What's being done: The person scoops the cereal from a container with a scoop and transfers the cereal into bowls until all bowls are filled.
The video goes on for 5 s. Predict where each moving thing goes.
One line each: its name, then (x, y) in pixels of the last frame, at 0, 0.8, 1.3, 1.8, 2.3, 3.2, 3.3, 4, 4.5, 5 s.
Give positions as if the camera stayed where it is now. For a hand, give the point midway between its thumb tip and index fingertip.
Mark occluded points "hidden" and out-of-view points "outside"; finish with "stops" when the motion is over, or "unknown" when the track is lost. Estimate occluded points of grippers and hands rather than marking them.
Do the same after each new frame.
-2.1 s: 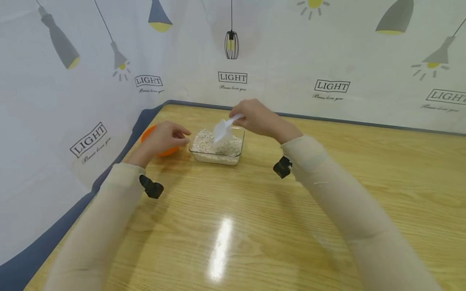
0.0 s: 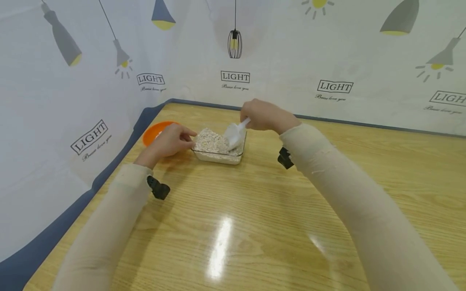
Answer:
white plastic scoop: (236, 133) (232, 138) (232, 139) (229, 139) (229, 138) (234, 134) (234, 132) (223, 121) (200, 120) (185, 124)
left hand: (199, 141) (199, 141) (199, 141) (199, 141) (198, 141) (191, 138) (190, 137) (168, 133) (153, 132) (150, 136)
right hand: (245, 127) (242, 136) (242, 137) (240, 137) (241, 137) (248, 133) (249, 132) (238, 121) (217, 120) (201, 123)

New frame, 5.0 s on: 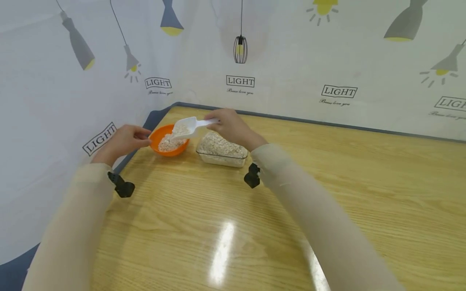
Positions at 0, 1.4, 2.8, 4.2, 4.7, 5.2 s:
white plastic scoop: (191, 126) (176, 133) (183, 131) (218, 118) (235, 130) (241, 136)
left hand: (157, 138) (157, 141) (157, 141) (181, 135) (200, 141) (204, 143)
right hand: (207, 125) (190, 132) (198, 127) (230, 118) (245, 127) (250, 132)

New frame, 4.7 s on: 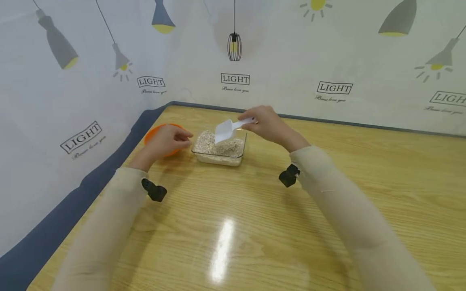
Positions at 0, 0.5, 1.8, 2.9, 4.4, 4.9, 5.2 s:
white plastic scoop: (229, 129) (236, 134) (227, 143) (225, 141) (227, 127) (213, 123) (201, 120)
left hand: (194, 140) (198, 143) (199, 143) (199, 143) (179, 140) (165, 137) (155, 135)
right hand: (240, 125) (245, 130) (236, 143) (236, 138) (242, 128) (228, 123) (218, 120)

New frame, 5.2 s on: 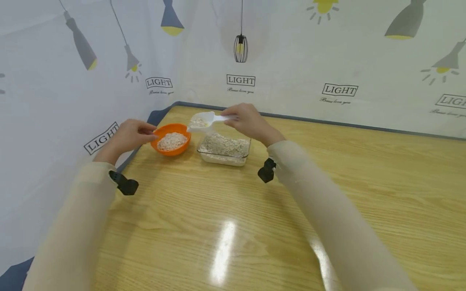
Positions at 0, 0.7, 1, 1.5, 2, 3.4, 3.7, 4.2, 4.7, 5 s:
white plastic scoop: (208, 120) (190, 120) (190, 120) (188, 120) (188, 123) (191, 118) (197, 119) (214, 121) (229, 132) (235, 135)
left hand: (162, 134) (159, 137) (160, 138) (159, 139) (160, 139) (159, 138) (165, 135) (189, 134) (201, 142) (204, 144)
right hand: (223, 120) (206, 119) (203, 119) (202, 119) (201, 120) (204, 116) (211, 117) (226, 119) (240, 128) (245, 130)

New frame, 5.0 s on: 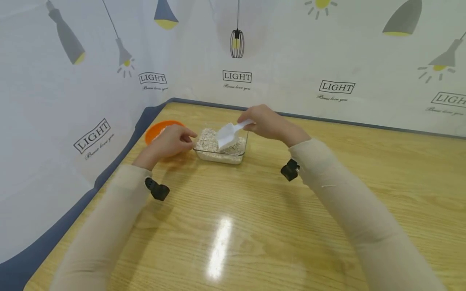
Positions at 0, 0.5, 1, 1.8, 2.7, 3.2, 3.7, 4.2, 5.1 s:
white plastic scoop: (231, 133) (237, 135) (230, 136) (223, 138) (226, 132) (229, 127) (230, 120) (217, 115) (181, 117)
left hand: (199, 141) (200, 142) (200, 141) (200, 142) (200, 141) (194, 138) (181, 135) (168, 131) (151, 135)
right hand: (241, 128) (244, 129) (238, 135) (231, 136) (239, 132) (243, 129) (244, 122) (231, 118) (197, 116)

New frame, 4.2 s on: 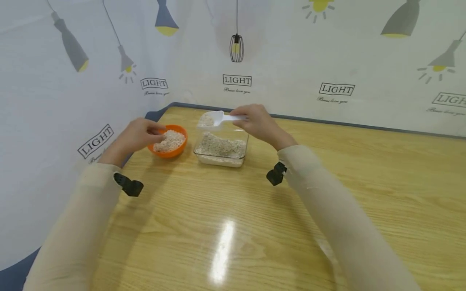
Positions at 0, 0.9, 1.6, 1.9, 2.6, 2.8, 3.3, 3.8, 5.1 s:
white plastic scoop: (218, 119) (182, 121) (175, 128) (173, 129) (170, 132) (171, 131) (181, 125) (195, 120) (240, 134)
left hand: (169, 135) (153, 138) (155, 140) (155, 140) (155, 140) (155, 140) (154, 141) (160, 137) (201, 142)
right hand: (232, 121) (197, 120) (189, 127) (186, 128) (182, 129) (182, 129) (194, 124) (209, 118) (246, 128)

